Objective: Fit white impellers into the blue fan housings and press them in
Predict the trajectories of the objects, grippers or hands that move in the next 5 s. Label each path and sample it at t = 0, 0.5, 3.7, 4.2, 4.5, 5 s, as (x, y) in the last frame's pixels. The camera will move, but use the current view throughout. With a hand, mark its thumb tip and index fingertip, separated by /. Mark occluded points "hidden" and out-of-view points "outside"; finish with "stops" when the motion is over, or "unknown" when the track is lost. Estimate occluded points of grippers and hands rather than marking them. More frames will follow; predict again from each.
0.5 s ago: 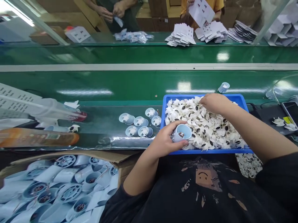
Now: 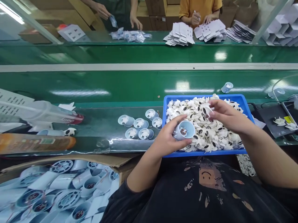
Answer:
light blue fan housing: (185, 131) (196, 131) (233, 94) stops
light blue fan housing: hidden hidden (200, 146) (218, 153) (195, 141) (173, 140)
translucent glue dispenser tube: hidden (274, 134) hidden (277, 116) (282, 131) (289, 119)
white plastic impeller: (208, 111) (199, 130) hidden hidden hidden hidden
left hand: (193, 140)/(188, 117) (201, 135)/(200, 122) (223, 166)/(219, 141) (256, 170)/(246, 155) (217, 155)/(216, 133) (192, 149)/(185, 132)
right hand: (206, 112)/(202, 108) (196, 132)/(195, 130) unknown

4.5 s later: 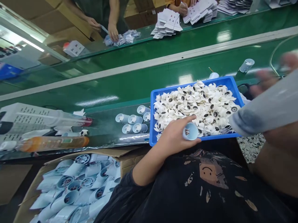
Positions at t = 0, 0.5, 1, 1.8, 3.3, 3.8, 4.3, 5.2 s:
light blue fan housing: (190, 131) (166, 132) (171, 126) (186, 130) (193, 77) stops
light blue fan housing: hidden hidden hidden hidden (104, 159) (141, 150) (209, 148) (154, 130)
translucent glue dispenser tube: (269, 108) (278, 93) (287, 76) hidden hidden hidden (269, 90) (280, 88)
left hand: (200, 141)/(197, 119) (173, 137)/(167, 121) (174, 132)/(168, 117) (181, 133)/(181, 121) (114, 154)/(99, 152) (166, 154)/(164, 134) (226, 149)/(217, 135) (169, 133)/(164, 117)
right hand: outside/(282, 39) (201, 110)/(194, 104) (204, 108)/(203, 107) (177, 128)/(176, 128) unknown

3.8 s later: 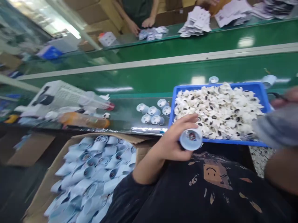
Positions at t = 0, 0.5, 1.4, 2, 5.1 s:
light blue fan housing: (191, 139) (250, 147) (184, 124) (178, 121) (212, 79)
left hand: (189, 149)/(194, 129) (254, 157)/(246, 141) (190, 130)/(185, 115) (187, 131)/(180, 114) (243, 152)/(249, 142)

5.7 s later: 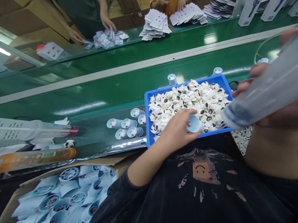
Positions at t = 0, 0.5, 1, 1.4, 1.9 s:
light blue fan housing: (193, 124) (152, 125) (153, 129) (180, 130) (183, 129)
translucent glue dispenser tube: (263, 92) (248, 91) stops
left hand: (199, 131)/(198, 116) (165, 127)/(149, 115) (164, 135)/(152, 117) (190, 140)/(182, 121) (191, 134)/(188, 121)

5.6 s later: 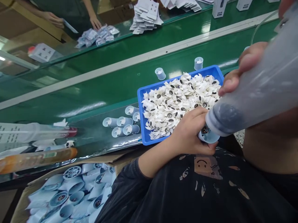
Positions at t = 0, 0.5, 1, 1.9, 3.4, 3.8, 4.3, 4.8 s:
light blue fan housing: (209, 134) (209, 129) (137, 130) (159, 125) hidden hidden hidden (154, 78)
light blue fan housing: hidden hidden hidden hidden hidden (99, 165) (46, 176) (172, 124)
translucent glue dispenser tube: (258, 90) (250, 91) (244, 92) hidden hidden hidden hidden (263, 89)
left hand: (215, 138)/(214, 131) (213, 133)/(215, 123) (145, 133)/(138, 120) (161, 131)/(155, 114) (88, 143)/(93, 145) (101, 163)/(96, 167) (44, 174)/(46, 175) (170, 139)/(179, 116)

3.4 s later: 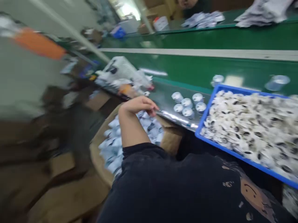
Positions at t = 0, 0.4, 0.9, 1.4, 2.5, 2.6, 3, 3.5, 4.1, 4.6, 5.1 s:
light blue fan housing: hidden (148, 121) (135, 113) (250, 151) outside outside (295, 202) (206, 140) (210, 138) (211, 137) (213, 130)
left hand: (158, 106)/(158, 108) (150, 121)/(146, 121) (137, 111)/(134, 112) (246, 167)/(258, 146) outside outside outside (200, 149)/(215, 126) (210, 150)/(220, 128) (210, 151)/(219, 129) (216, 140)/(217, 117)

